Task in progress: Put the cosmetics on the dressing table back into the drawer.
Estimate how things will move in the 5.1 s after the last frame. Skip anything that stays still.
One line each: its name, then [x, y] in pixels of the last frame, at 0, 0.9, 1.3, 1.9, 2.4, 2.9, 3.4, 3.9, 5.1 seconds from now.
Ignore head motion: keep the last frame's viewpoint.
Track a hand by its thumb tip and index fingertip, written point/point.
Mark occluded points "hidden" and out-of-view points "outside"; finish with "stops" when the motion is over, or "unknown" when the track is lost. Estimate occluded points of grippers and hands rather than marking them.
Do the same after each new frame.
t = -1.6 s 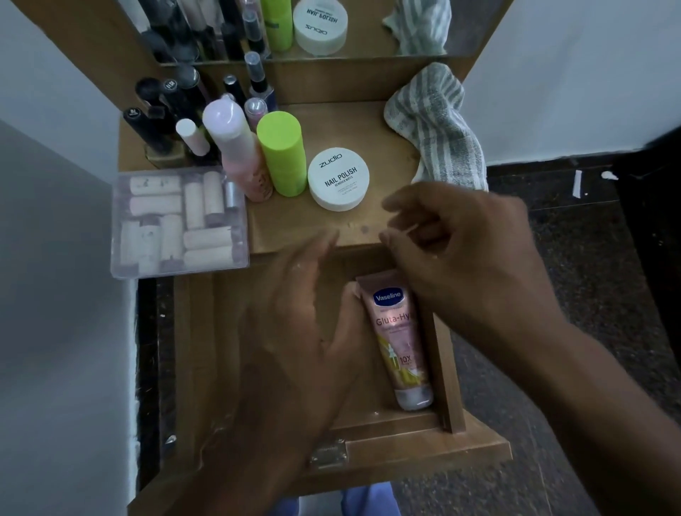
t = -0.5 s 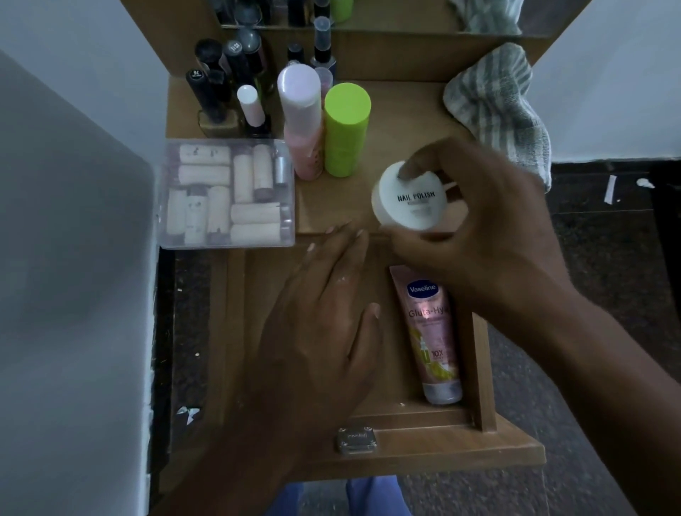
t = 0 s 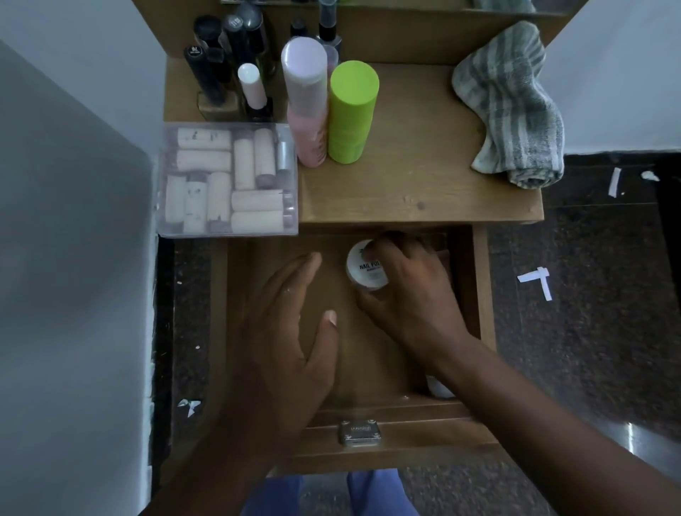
white round nail polish remover jar: [368, 265] [353, 258] [353, 258] [353, 258] [353, 258] [353, 258] [353, 258] [354, 268] [388, 374]
clear plastic box of false nails: [227, 179] [227, 179] [228, 182] [226, 271] [335, 344] [313, 349] [309, 356] [308, 355] [273, 358]
left hand: [330, 310]/[317, 252] [202, 264]/[211, 256] [161, 212]/[159, 198] [156, 296]/[155, 274] [294, 366]/[288, 327] [310, 352]/[282, 332] [321, 350]/[293, 330] [367, 337]/[339, 302] [333, 356]/[336, 322]
right hand: [358, 296]/[367, 256] [332, 273]/[330, 262] [290, 215]/[299, 210] [281, 334]/[299, 279] [374, 382]/[364, 368] [372, 361]/[370, 364] [371, 341]/[367, 342] [357, 289]/[355, 247] [409, 381]/[381, 362]

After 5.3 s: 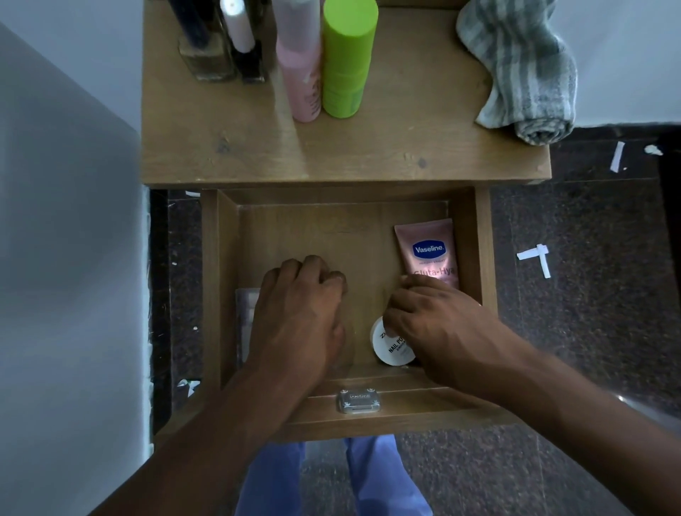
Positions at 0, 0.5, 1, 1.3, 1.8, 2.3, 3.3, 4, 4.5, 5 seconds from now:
clear plastic box of false nails: [266, 326] [283, 325] stops
pink bottle with pale cap: [299, 57] [299, 57] [299, 57] [305, 49] [314, 65] [350, 323] [367, 374] [363, 322] stops
lime green bottle: [347, 56] [347, 56] [347, 56] [358, 48] [430, 172] [404, 286] [408, 305] stops
left hand: [334, 330]/[335, 296] [343, 252]/[348, 229] [301, 109]/[258, 65] [329, 83]/[282, 36] [335, 91]/[297, 84] [352, 339]/[358, 314] [360, 376]/[375, 349] [370, 329]/[361, 313] [361, 319]/[348, 299] [358, 324]/[351, 308]
right hand: [419, 354]/[394, 333] [374, 280]/[365, 277] [325, 85]/[362, 33] [336, 71]/[364, 33] [407, 208]/[427, 161] [410, 307]/[395, 268] [410, 319]/[395, 285] [411, 321]/[397, 287] [412, 321]/[391, 282] [407, 320]/[396, 287]

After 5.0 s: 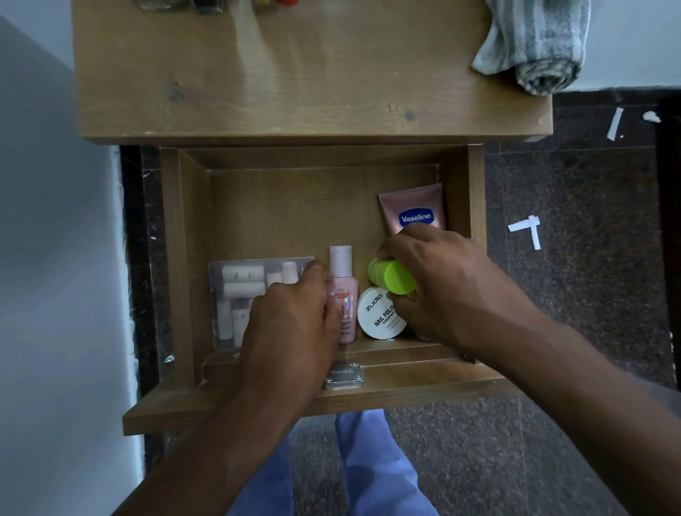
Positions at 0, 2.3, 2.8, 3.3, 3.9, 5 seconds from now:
pink bottle with pale cap: [343, 295] [326, 327] stops
lime green bottle: [393, 276] [366, 260] stops
pink lip balm with red base: hidden [303, 51] [237, 224] [240, 236] [354, 230] [346, 261]
right hand: [393, 291]/[381, 256] [302, 97]/[314, 65] [247, 222]/[251, 234] [250, 237]/[245, 239] [363, 239]/[347, 229] [296, 126]/[301, 108]

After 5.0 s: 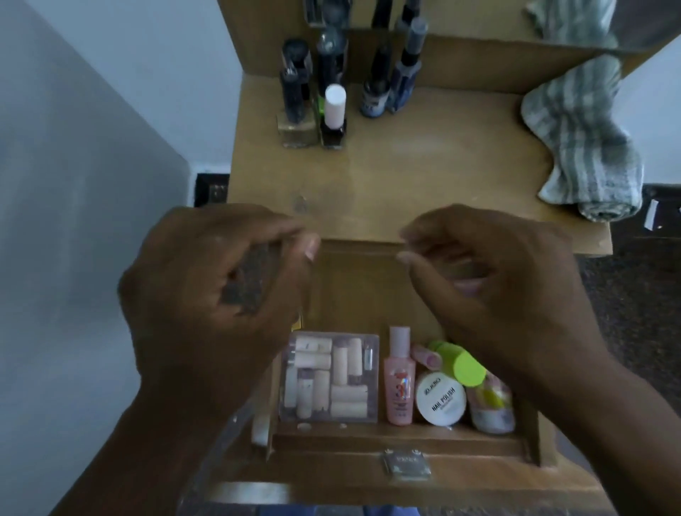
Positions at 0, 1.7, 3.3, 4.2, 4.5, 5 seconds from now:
square beige nail polish with black cap: [296, 115] [321, 314] [318, 324] stops
dark nail polish with white cap: [334, 117] [361, 319] [344, 326] stops
green nail polish with black cap: [326, 72] [326, 72] [326, 72] hidden hidden [377, 321]
round pale blue nail polish with black cap: [376, 85] [376, 85] [376, 85] hidden hidden [407, 317]
left hand: [304, 237]/[296, 227] [328, 317]/[314, 303] unknown
right hand: [410, 251]/[410, 235] [359, 328]/[357, 319] [399, 74]/[415, 40] unknown

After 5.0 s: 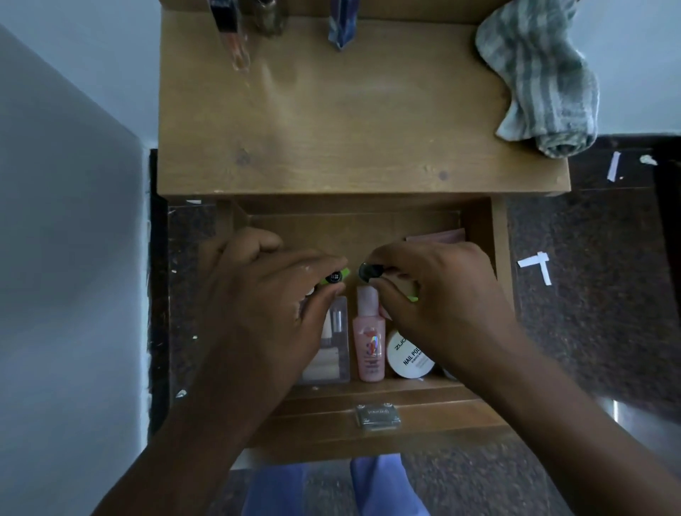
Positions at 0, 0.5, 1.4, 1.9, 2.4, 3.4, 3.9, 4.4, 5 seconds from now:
round pale blue nail polish with black cap: [371, 272] [359, 270] [287, 242] [276, 238] [259, 245] [258, 255] stops
orange nail polish with square black cap: [232, 37] [232, 37] [232, 37] [232, 37] [232, 37] [234, 32] [262, 157] [282, 252] [282, 259]
blue nail polish with grey cap: [343, 23] [343, 23] [343, 23] [343, 23] [343, 23] outside [335, 132] [322, 245] [309, 252]
left hand: [334, 279]/[332, 254] [330, 292]/[319, 238] [270, 298]/[272, 272] [267, 306]/[271, 267] [199, 272]/[218, 235] outside unknown
right hand: [379, 277]/[371, 267] [363, 270]/[357, 263] [296, 248]/[286, 240] [284, 243]/[271, 235] [268, 249]/[257, 247] outside unknown

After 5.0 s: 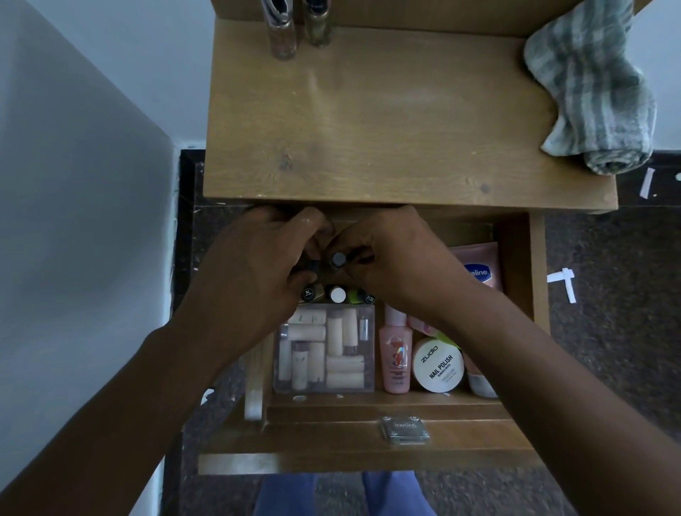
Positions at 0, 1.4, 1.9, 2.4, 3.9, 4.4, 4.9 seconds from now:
pink nail polish with shiny dark cap: [280, 28] [285, 10] [324, 126] [362, 240] [362, 273] stops
clear nail polish with silver cap: [317, 21] [319, 7] [368, 112] [420, 224] [385, 243] [356, 246] [356, 254]
left hand: [313, 283]/[322, 237] outside unknown
right hand: [339, 266]/[328, 256] [308, 16]/outside unknown

